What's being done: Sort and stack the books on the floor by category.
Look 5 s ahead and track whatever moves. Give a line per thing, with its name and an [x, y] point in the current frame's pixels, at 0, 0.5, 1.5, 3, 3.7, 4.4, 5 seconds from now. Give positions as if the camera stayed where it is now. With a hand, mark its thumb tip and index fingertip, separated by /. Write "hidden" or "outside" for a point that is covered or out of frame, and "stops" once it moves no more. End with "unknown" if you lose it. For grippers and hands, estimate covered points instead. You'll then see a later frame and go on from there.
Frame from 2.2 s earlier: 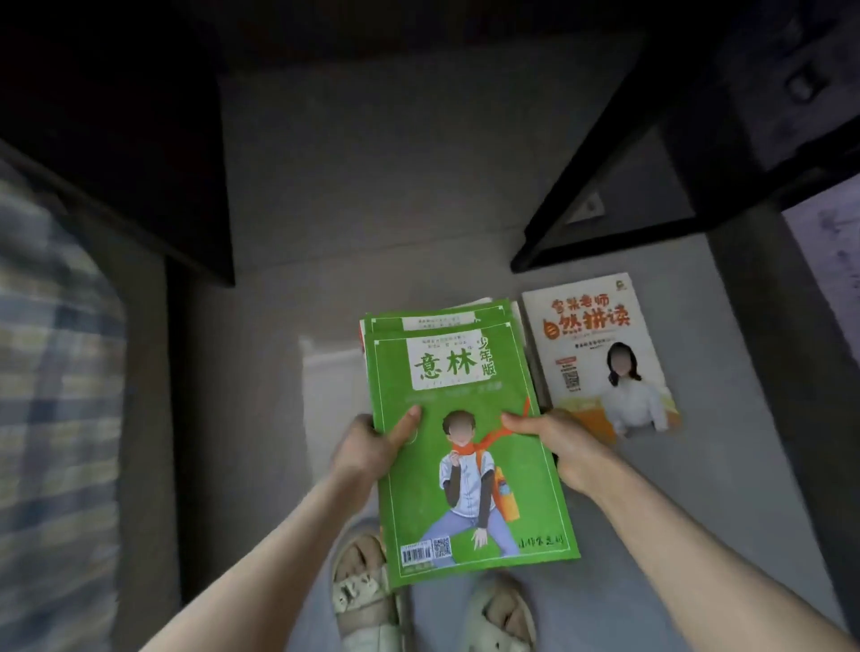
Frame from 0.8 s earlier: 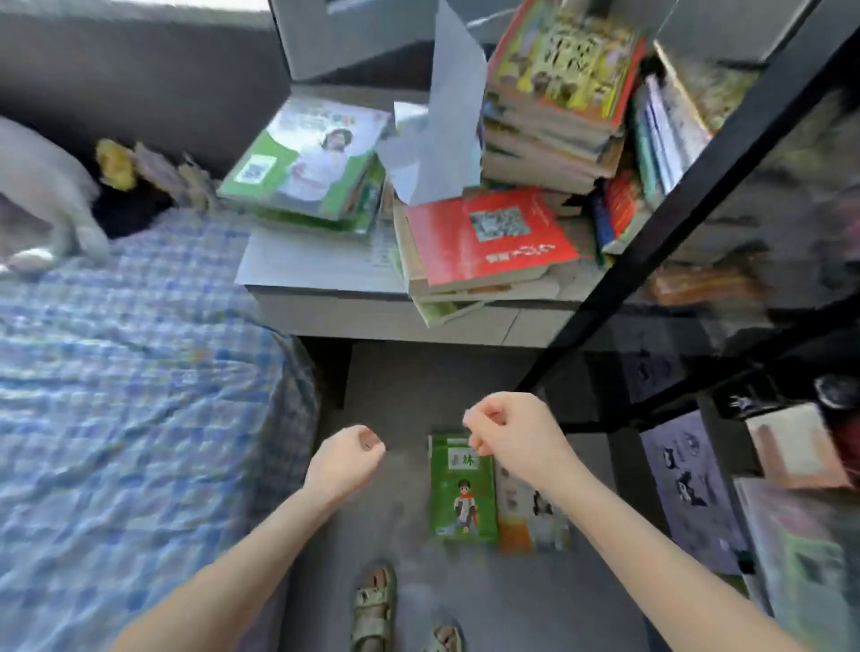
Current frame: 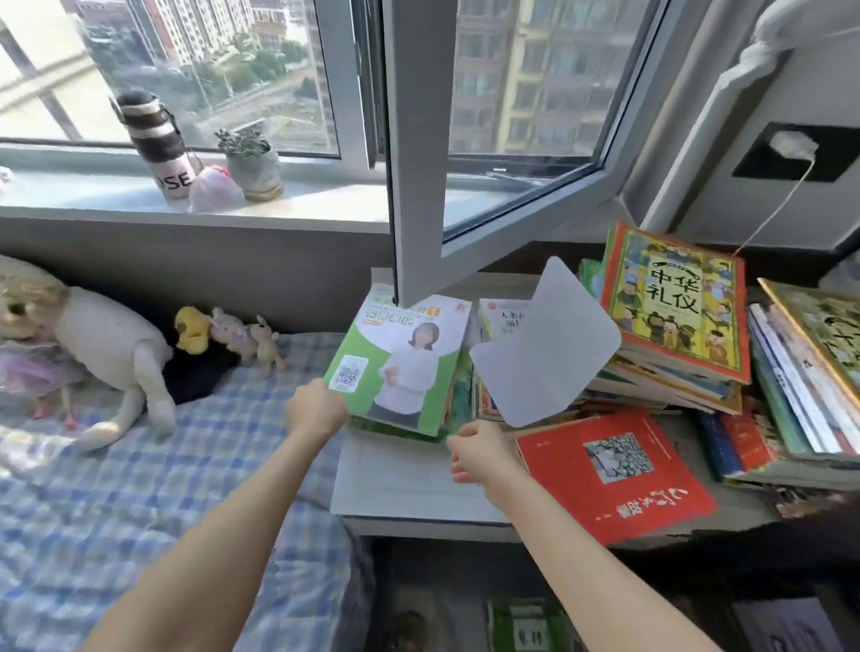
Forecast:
green and white English textbook: [399, 358] [406, 347] [409, 329] [402, 341] [399, 357] outside outside
magazine bunch with orange cover: hidden hidden [380, 349] [387, 366] [375, 376] outside outside
left hand: [330, 395]/[326, 397] [363, 371]/[348, 375] [372, 358]/[359, 363] [389, 374]/[383, 379] [385, 398]/[384, 394] outside outside
right hand: [455, 442]/[457, 436] [406, 400]/[446, 374] [430, 364]/[430, 359] [427, 392]/[430, 391] [433, 419]/[429, 402] outside outside

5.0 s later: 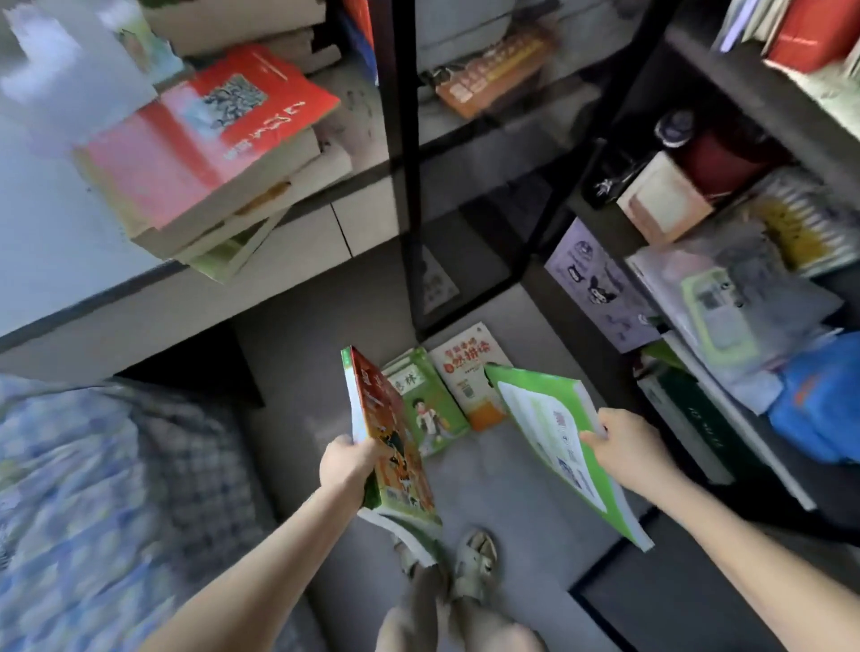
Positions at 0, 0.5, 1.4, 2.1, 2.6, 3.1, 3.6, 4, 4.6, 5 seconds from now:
green and white English textbook: [562, 441] [512, 381] [471, 368] [437, 334] stops
magazine bunch with orange cover: [392, 444] [431, 400] [416, 404] [414, 388] stops
white metal bookend: [60, 5] [60, 5] [60, 5] [60, 5] [60, 5] [60, 5] [60, 5] outside outside outside
left hand: [393, 450]/[375, 449] [430, 408]/[421, 407] [401, 389]/[384, 390] [388, 410]/[382, 399] [317, 406]/[322, 396] [114, 233]/[125, 231] [30, 181]/[40, 181] outside outside outside
right hand: [585, 430]/[612, 436] [548, 393]/[551, 401] [507, 401]/[494, 389] [507, 407]/[494, 405] [461, 369]/[456, 377] [271, 164]/[282, 197] [147, 78]/[163, 89] outside outside outside

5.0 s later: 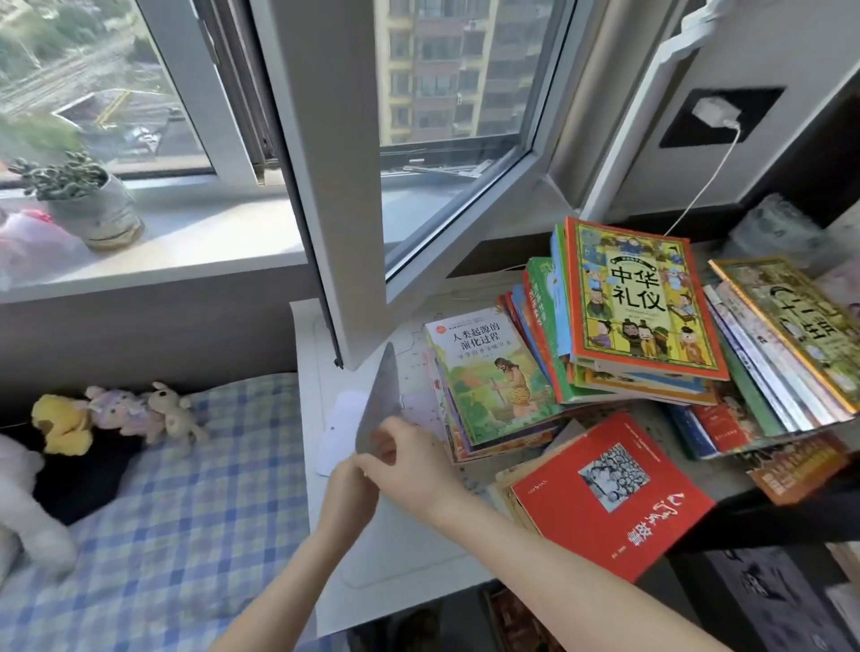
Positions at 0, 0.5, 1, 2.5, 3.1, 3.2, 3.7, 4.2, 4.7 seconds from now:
red-bordered yellow picture book: [640, 296] [640, 296] [637, 313] [628, 230] [561, 315] [561, 319] [638, 432] [618, 443] [561, 460]
green-bordered picture book: hidden hidden hidden [580, 265] [490, 252] [493, 254] [677, 297] hidden hidden
orange-bordered zodiac picture book: [800, 323] [800, 323] [800, 323] [800, 323] [800, 323] [800, 323] [800, 323] [800, 323] [827, 326]
left hand: [375, 467]/[391, 468] [362, 442]/[358, 450] [480, 456]/[480, 464] [548, 261]/[545, 267] [541, 316]/[529, 307] [535, 327]/[528, 310] [573, 475]/[564, 425] [608, 453]/[594, 433] [536, 435]/[526, 430]
right hand: [361, 455]/[373, 446] [563, 376]/[564, 374] [606, 369]/[616, 318] [675, 311]/[683, 271] [541, 384]/[548, 321] [537, 415]/[539, 343] [715, 445]/[727, 418] [727, 462]/[707, 418] [844, 377]/[825, 373]

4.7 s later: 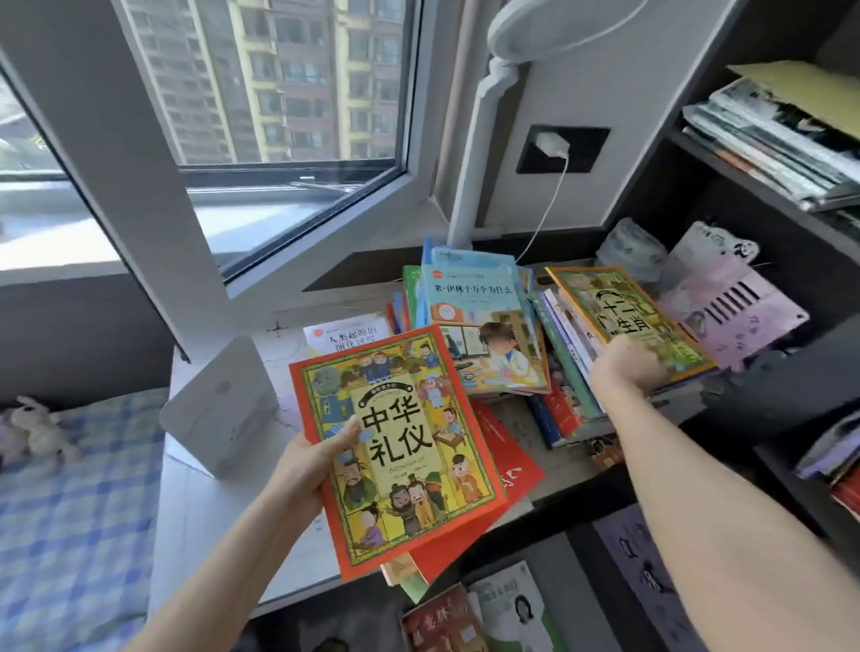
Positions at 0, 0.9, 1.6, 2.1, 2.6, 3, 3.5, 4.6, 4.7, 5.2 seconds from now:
red-bordered yellow picture book: [396, 444] [393, 428] [375, 404] hidden hidden hidden hidden hidden hidden hidden
orange-bordered zodiac picture book: [629, 320] [437, 350] [497, 414] hidden hidden hidden hidden hidden hidden hidden
purple-bordered yellow picture book: hidden [609, 315] [422, 323] [432, 383] [443, 425] [455, 477] outside outside outside outside
left hand: [364, 418]/[363, 417] [396, 336]/[391, 338] [384, 272]/[399, 322] [384, 388]/[385, 346] [404, 443]/[400, 391] [422, 503]/[404, 452] outside outside outside outside
right hand: [634, 360]/[627, 360] [523, 311]/[544, 301] [392, 396]/[411, 380] [477, 374]/[538, 328] [458, 446]/[485, 419] [505, 500]/[532, 471] outside outside outside outside

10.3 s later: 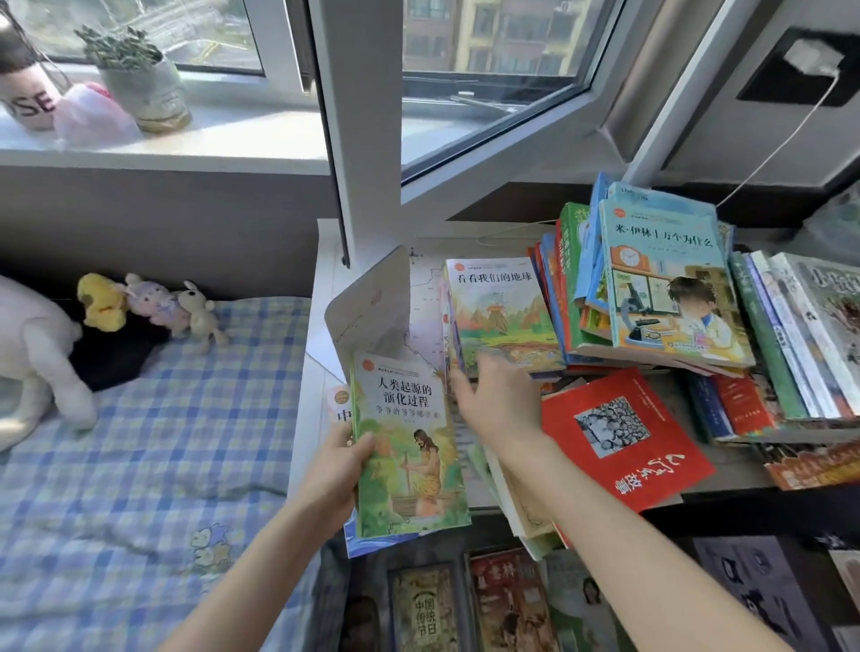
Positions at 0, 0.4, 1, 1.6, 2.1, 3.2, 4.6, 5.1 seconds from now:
green human origins book: [407, 444] [407, 446] [383, 445] [422, 426] [459, 417] [423, 419] [265, 596] [338, 581]
Earth book with landscape cover: [503, 313] [492, 319] [422, 421] [453, 427] [487, 414] [453, 423] [307, 502] [440, 498]
white book with illustrated figures: [826, 316] [826, 316] [826, 316] [826, 316] outside outside [393, 451] [330, 425]
left hand: [372, 440]/[382, 426] [375, 432]/[385, 425] [418, 431]/[410, 422] [452, 421]/[442, 408] [484, 414]/[479, 399] [451, 418]/[441, 406] [265, 485]/[272, 487] [365, 479]/[382, 481]
right hand: [446, 361]/[470, 369] [456, 365]/[494, 351] [402, 492]/[407, 506] [793, 321]/[806, 303] [745, 361]/[835, 351] [846, 347]/outside [434, 455]/[437, 470] [479, 488]/[476, 461]

